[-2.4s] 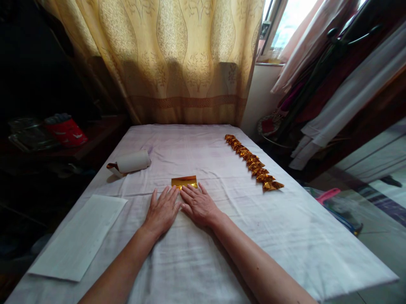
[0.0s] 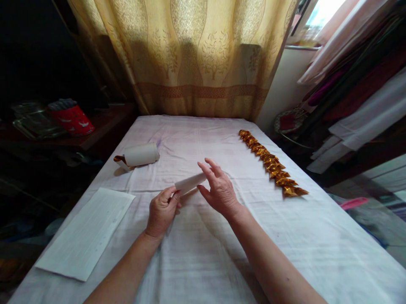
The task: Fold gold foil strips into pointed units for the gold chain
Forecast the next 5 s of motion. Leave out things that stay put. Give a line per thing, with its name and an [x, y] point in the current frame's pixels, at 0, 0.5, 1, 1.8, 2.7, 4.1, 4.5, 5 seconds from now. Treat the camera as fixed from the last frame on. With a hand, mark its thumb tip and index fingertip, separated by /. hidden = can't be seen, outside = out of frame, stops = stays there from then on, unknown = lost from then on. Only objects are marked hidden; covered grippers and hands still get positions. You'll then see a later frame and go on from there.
gold foil sheet with white backing: [190, 183] [200, 193] [201, 198] [202, 197] [202, 196] [202, 196] [202, 196] [204, 200]
left hand: [179, 192]/[181, 192] [188, 203]/[194, 202] [195, 213]/[196, 213] [196, 206]/[189, 212] [193, 205]/[191, 202] [194, 207]/[192, 199] [191, 208]/[192, 210] [192, 203]/[189, 200]
right hand: [201, 184]/[196, 164] [207, 201]/[205, 200] [211, 208]/[209, 208] [214, 201]/[217, 205] [213, 200]/[215, 200] [219, 200]/[216, 189] [219, 204]/[215, 192] [221, 199]/[217, 201]

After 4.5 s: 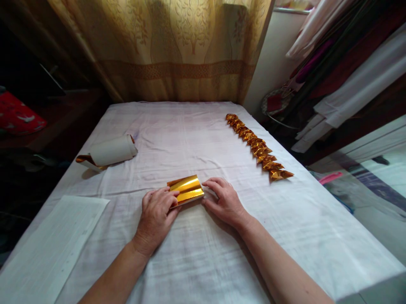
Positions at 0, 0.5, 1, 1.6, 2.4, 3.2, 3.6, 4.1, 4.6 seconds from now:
gold foil sheet with white backing: [186, 191] [187, 197] [193, 199] [190, 197] [189, 199] [186, 197] stops
left hand: [175, 205]/[176, 207] [174, 202]/[171, 198] [185, 212]/[190, 203] [188, 216]/[190, 200] [178, 201]/[183, 193] [187, 215]/[190, 201] [188, 216]/[192, 200] stops
right hand: [206, 197]/[200, 184] [206, 193]/[202, 195] [205, 187]/[204, 192] [210, 206]/[197, 198] [198, 193]/[197, 196] [197, 192]/[197, 195] [198, 192]/[198, 193] stops

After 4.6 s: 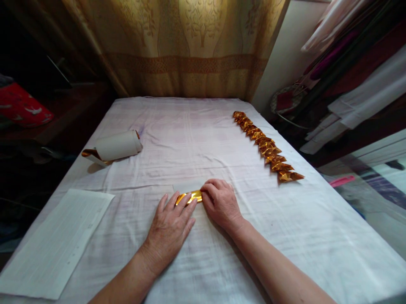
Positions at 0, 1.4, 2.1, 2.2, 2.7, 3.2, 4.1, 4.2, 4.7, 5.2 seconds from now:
left hand: [194, 216]/[197, 200] [191, 219]/[197, 204] [175, 222]/[181, 210] [176, 215]/[180, 210] [180, 209]/[183, 203] [179, 205]/[182, 199] [182, 202]/[180, 203] [182, 201]/[180, 203] [183, 199]/[180, 201] [182, 199]/[178, 200]
right hand: [203, 191]/[201, 192] [207, 194]/[202, 192] [207, 194]/[202, 192] [207, 194]/[202, 193] [194, 206]/[189, 204] [194, 202]/[188, 196] [187, 202]/[189, 204] [188, 201]/[190, 205] [188, 198]/[190, 201] [188, 196]/[190, 201]

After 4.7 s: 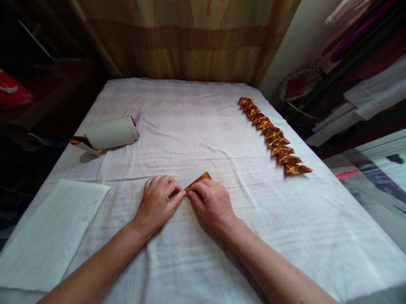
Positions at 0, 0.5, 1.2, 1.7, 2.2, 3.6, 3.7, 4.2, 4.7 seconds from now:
left hand: [184, 191]/[180, 194] [183, 192]/[178, 193] [182, 191]/[179, 192] [179, 190]/[180, 191] [193, 198]/[189, 195] [190, 208]/[198, 194] stops
right hand: [188, 191]/[191, 194] [189, 189]/[191, 194] [192, 190]/[192, 193] [195, 192]/[192, 194] [205, 193]/[195, 190] [202, 194]/[201, 195] [201, 192]/[202, 194] [200, 188]/[205, 193] [201, 188]/[205, 192]

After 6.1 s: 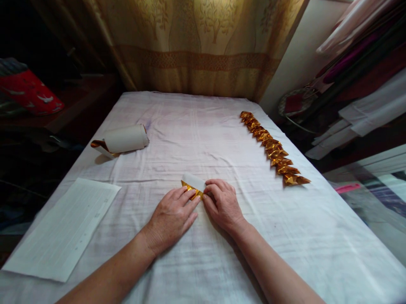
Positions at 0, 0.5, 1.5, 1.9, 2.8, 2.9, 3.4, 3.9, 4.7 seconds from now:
gold foil sheet with white backing: [195, 187] [196, 191] [194, 195] [193, 196] [194, 194] [194, 194] [193, 193] [190, 195] [199, 193]
left hand: [195, 213]/[201, 199] [191, 211]/[199, 203] [184, 199]/[187, 193] [187, 204]/[186, 197] [187, 194]/[186, 193] [186, 194]/[186, 191] [185, 195]/[185, 191] [186, 195]/[185, 196] [194, 217]/[197, 194]
right hand: [205, 194]/[203, 195] [206, 194]/[201, 195] [198, 208]/[200, 196] [198, 204]/[200, 197] [203, 193]/[203, 196] [202, 192]/[203, 192] [202, 191]/[203, 193] [187, 209]/[185, 188] [202, 211]/[202, 188]

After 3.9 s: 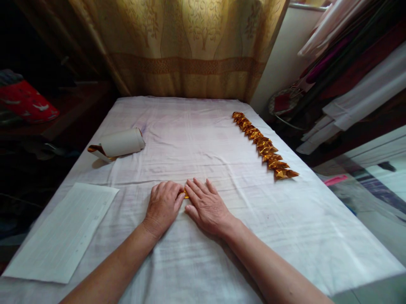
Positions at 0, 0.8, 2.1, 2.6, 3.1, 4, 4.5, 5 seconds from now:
gold foil sheet with white backing: [187, 193] [195, 191] [192, 192] [197, 195] [193, 193] [192, 187] stops
left hand: [183, 193]/[182, 194] [192, 213]/[194, 192] [187, 195]/[181, 195] [189, 196]/[193, 196] [194, 201]/[194, 200] [195, 200]/[195, 200] stops
right hand: [184, 207]/[182, 187] [199, 207]/[198, 186] [207, 205]/[206, 187] [212, 204]/[206, 187] [203, 200]/[197, 197] [200, 196]/[200, 198] stops

